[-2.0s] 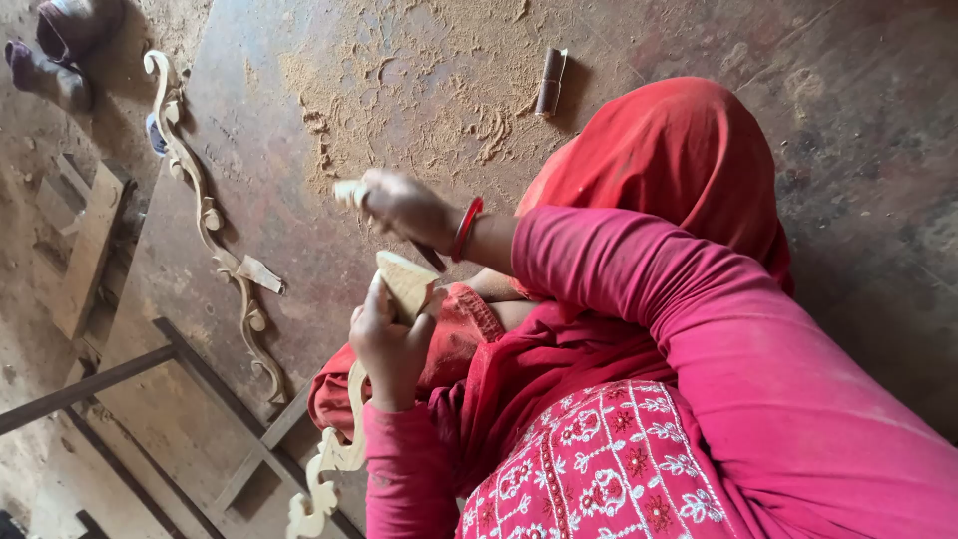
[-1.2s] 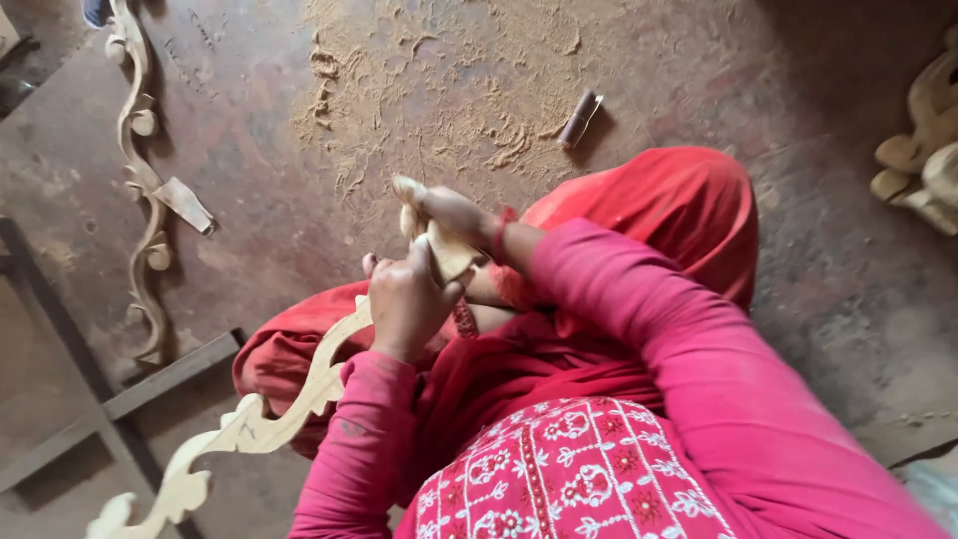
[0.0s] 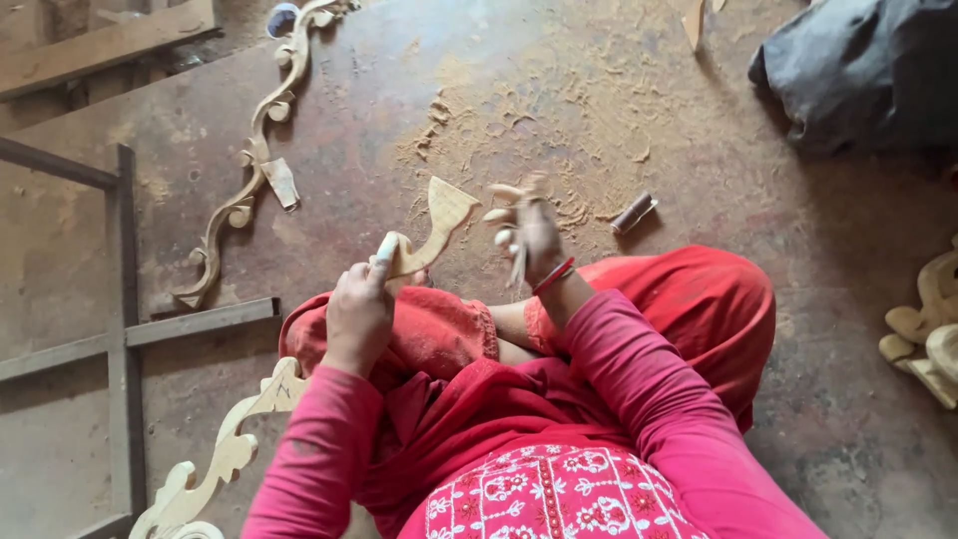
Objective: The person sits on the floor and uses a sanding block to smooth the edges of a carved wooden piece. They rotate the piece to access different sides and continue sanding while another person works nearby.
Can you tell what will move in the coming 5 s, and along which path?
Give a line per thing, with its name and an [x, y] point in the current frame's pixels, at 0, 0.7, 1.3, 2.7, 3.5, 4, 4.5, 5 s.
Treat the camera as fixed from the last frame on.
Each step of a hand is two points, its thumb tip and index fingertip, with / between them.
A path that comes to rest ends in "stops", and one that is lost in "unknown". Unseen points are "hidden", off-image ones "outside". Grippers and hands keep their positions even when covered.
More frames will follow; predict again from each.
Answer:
long carved wooden scroll piece: [278, 389] [405, 320] [486, 308] [500, 307] [498, 301] [510, 310] [503, 306] [505, 321]
folded brown sandpaper block: [519, 255] [546, 202] [546, 226] [559, 206] [554, 198] hidden hidden hidden
left hand: [381, 286]/[387, 239] [422, 228]/[439, 225] [515, 258]/[520, 235] [534, 224]/[535, 201] [531, 223]/[536, 208] [540, 236]/[545, 226] [538, 245]/[536, 235] [539, 246]/[545, 241]
right hand: [537, 189]/[497, 193] [557, 180]/[558, 175] [539, 196]/[537, 199] [545, 182]/[555, 182] [544, 183]/[557, 188] [533, 183]/[542, 179] [527, 204]/[538, 196] [525, 211]/[534, 205]

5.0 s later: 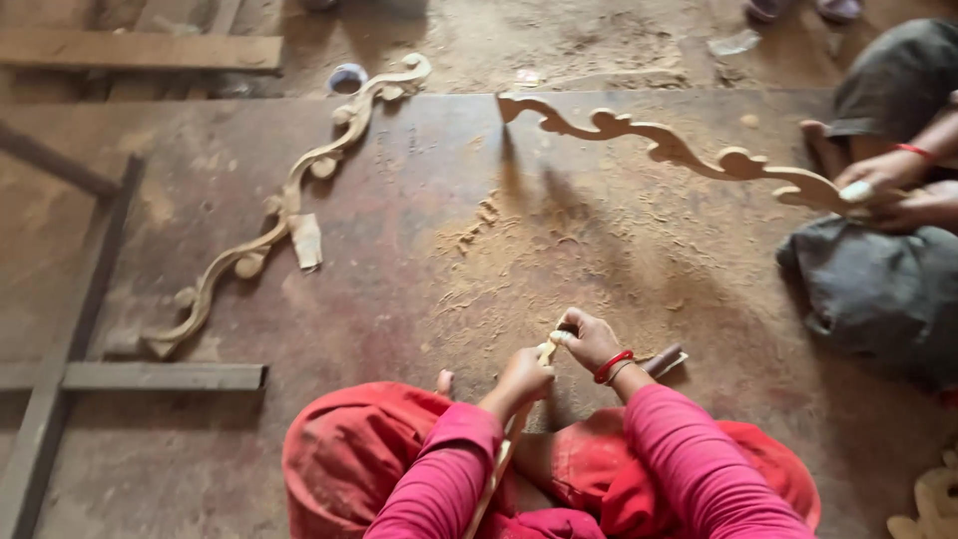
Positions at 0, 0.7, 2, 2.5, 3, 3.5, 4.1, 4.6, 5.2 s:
long carved wooden scroll piece: [506, 446] [508, 434] [512, 420] [517, 410] [509, 411] [498, 430] [509, 429] stops
left hand: [549, 370]/[553, 366] [546, 370]/[551, 359] [552, 359]/[558, 349] [557, 358]/[559, 353] [552, 352]/[554, 343] [553, 366]/[553, 336] [557, 363]/[558, 333] [559, 371]/[555, 351] [559, 370]/[559, 354]
right hand: [545, 336]/[551, 331] [542, 337]/[547, 327] [553, 317]/[559, 309] [552, 321]/[558, 312] [572, 327]/[581, 321] [577, 314]/[582, 313] [553, 324]/[557, 332] [562, 314]/[568, 324] [566, 309]/[575, 320]

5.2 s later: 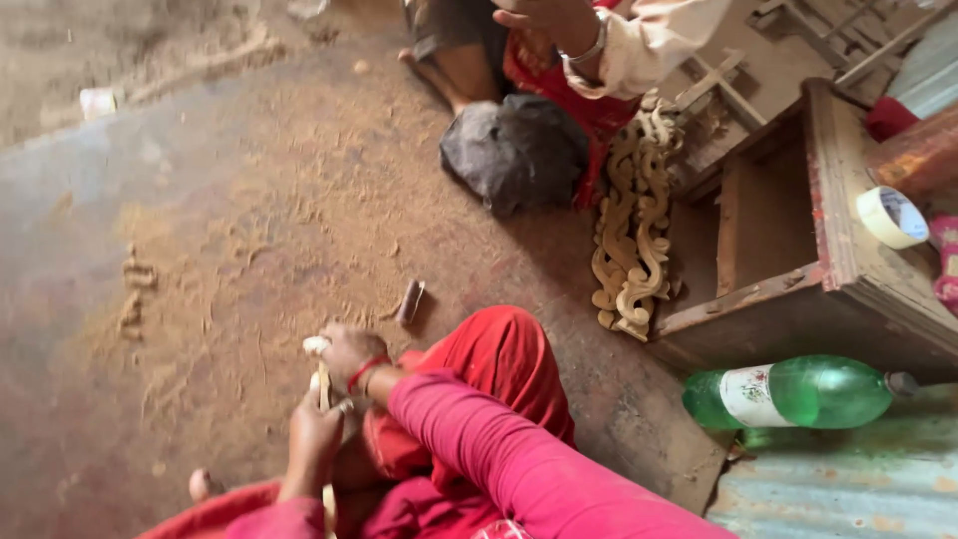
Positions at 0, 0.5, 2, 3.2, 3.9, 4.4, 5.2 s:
long carved wooden scroll piece: [328, 497] [332, 507] [339, 510] [355, 505] [352, 511] [342, 513] [343, 509]
folded brown sandpaper block: hidden hidden hidden [347, 339] [337, 345] [343, 371] [343, 366]
left hand: [344, 405]/[337, 389] [348, 410]/[338, 386] [352, 400]/[336, 375] [364, 399]/[338, 376] [361, 398]/[341, 375] [351, 399]/[341, 379] [348, 401]/[329, 374]
right hand: [311, 348]/[329, 350] [311, 366]/[328, 365] [311, 357]/[321, 348] [321, 358]/[331, 358] [318, 359]/[324, 351] [320, 366]/[324, 366] [335, 341]/[346, 340]

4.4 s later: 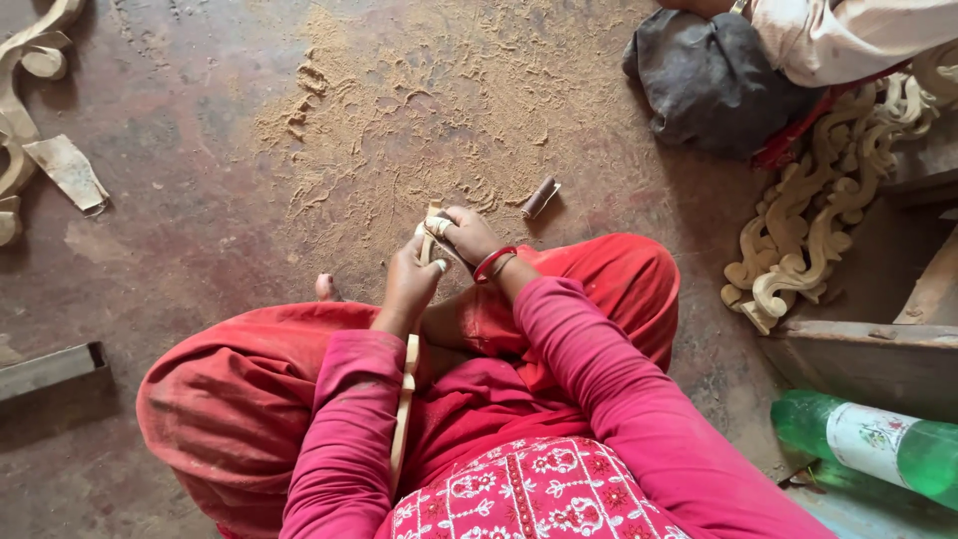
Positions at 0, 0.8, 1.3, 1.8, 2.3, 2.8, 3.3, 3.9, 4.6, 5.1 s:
folded brown sandpaper block: [445, 234] [441, 229] [445, 215] [450, 198] hidden hidden hidden hidden hidden hidden
left hand: [447, 262]/[442, 240] [444, 263]/[432, 231] [440, 253]/[432, 228] [448, 258]/[436, 225] [447, 260]/[430, 221] [447, 260]/[440, 236] [450, 261]/[445, 243] [457, 251]/[440, 215] [458, 250]/[452, 231] [454, 242]/[450, 222]
right hand: [428, 220]/[428, 223] [442, 202]/[451, 206] [447, 215]/[447, 220] [441, 204]/[461, 185] [457, 216]/[449, 197] [439, 227]/[424, 212] [435, 227]/[424, 215] [445, 227]/[436, 207] [458, 224]/[457, 217] [446, 246]/[435, 227]

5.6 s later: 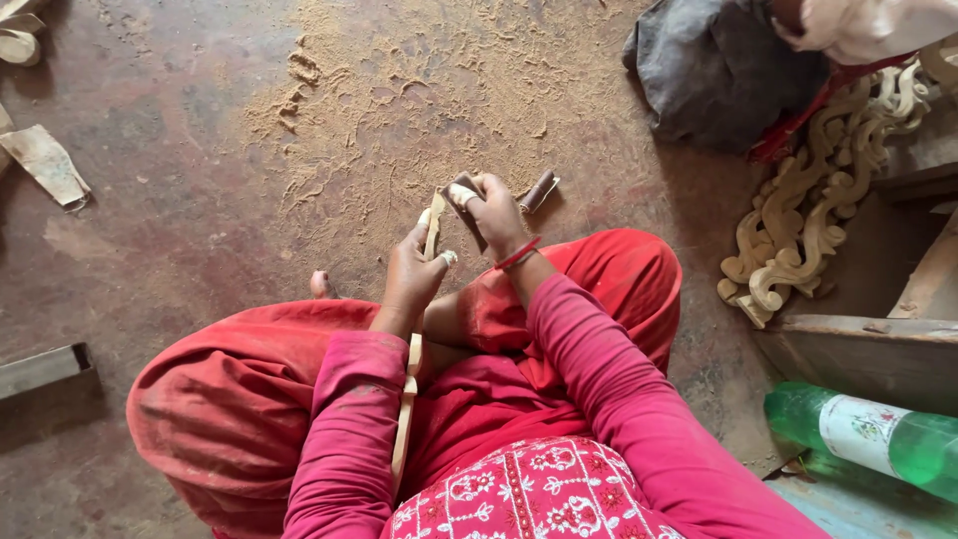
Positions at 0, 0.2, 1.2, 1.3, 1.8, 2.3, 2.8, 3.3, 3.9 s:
long carved wooden scroll piece: [413, 356] [417, 356] [420, 355] [417, 356] [410, 348] [402, 333] [418, 321] [421, 322] [428, 323]
folded brown sandpaper block: [469, 207] [457, 187] [458, 193] [448, 201] [445, 226] [434, 235] [433, 205] [433, 216] [433, 231]
left hand: [451, 255]/[435, 216] [451, 259]/[440, 229] [440, 264]/[440, 240] [440, 266]/[438, 243] [448, 284]/[410, 233] [424, 264]/[421, 232] [425, 274]/[426, 245] [426, 272]/[419, 238] [426, 268]/[418, 237]
right hand: [451, 195]/[457, 194] [452, 190]/[467, 186] [441, 207]/[445, 209] [450, 200]/[453, 199] [437, 217]/[436, 221] [423, 226]/[427, 215] [428, 213]/[435, 213] [437, 198]/[445, 201] [427, 228]/[433, 223]

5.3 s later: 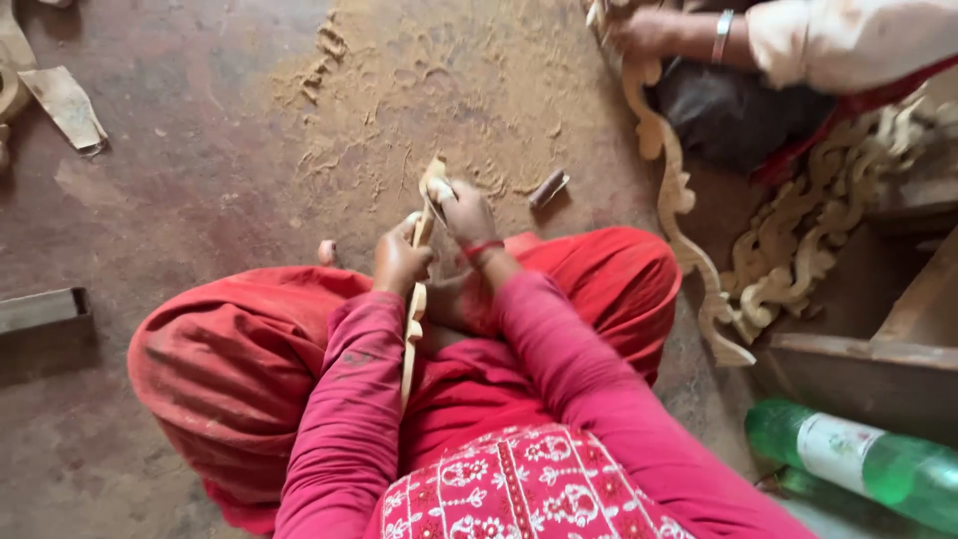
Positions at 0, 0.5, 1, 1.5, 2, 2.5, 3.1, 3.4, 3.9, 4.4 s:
long carved wooden scroll piece: [418, 304] [417, 300] [414, 292] [396, 310] [368, 303] [363, 308] [360, 307] [368, 318] [372, 312] [367, 306]
folded brown sandpaper block: [437, 207] [446, 181] [429, 204] [417, 212] [398, 222] [402, 214] [408, 166] [399, 222] [406, 208] [414, 194]
left hand: [432, 247]/[427, 209] [431, 246]/[431, 211] [439, 240]/[422, 215] [423, 316]/[417, 291] [403, 264]/[402, 253] [394, 254]/[396, 247] [394, 257]/[390, 261] [392, 258]/[390, 266] [399, 257]/[398, 260] [398, 254]/[397, 259]
right hand: [438, 172]/[442, 180] [448, 169]/[454, 181] [427, 191]/[431, 196] [412, 186]/[420, 197] [386, 214]/[387, 211] [384, 210]/[392, 221] [400, 183]/[417, 181] [387, 219]/[384, 221] [395, 210]/[399, 209] [411, 211]/[414, 203]

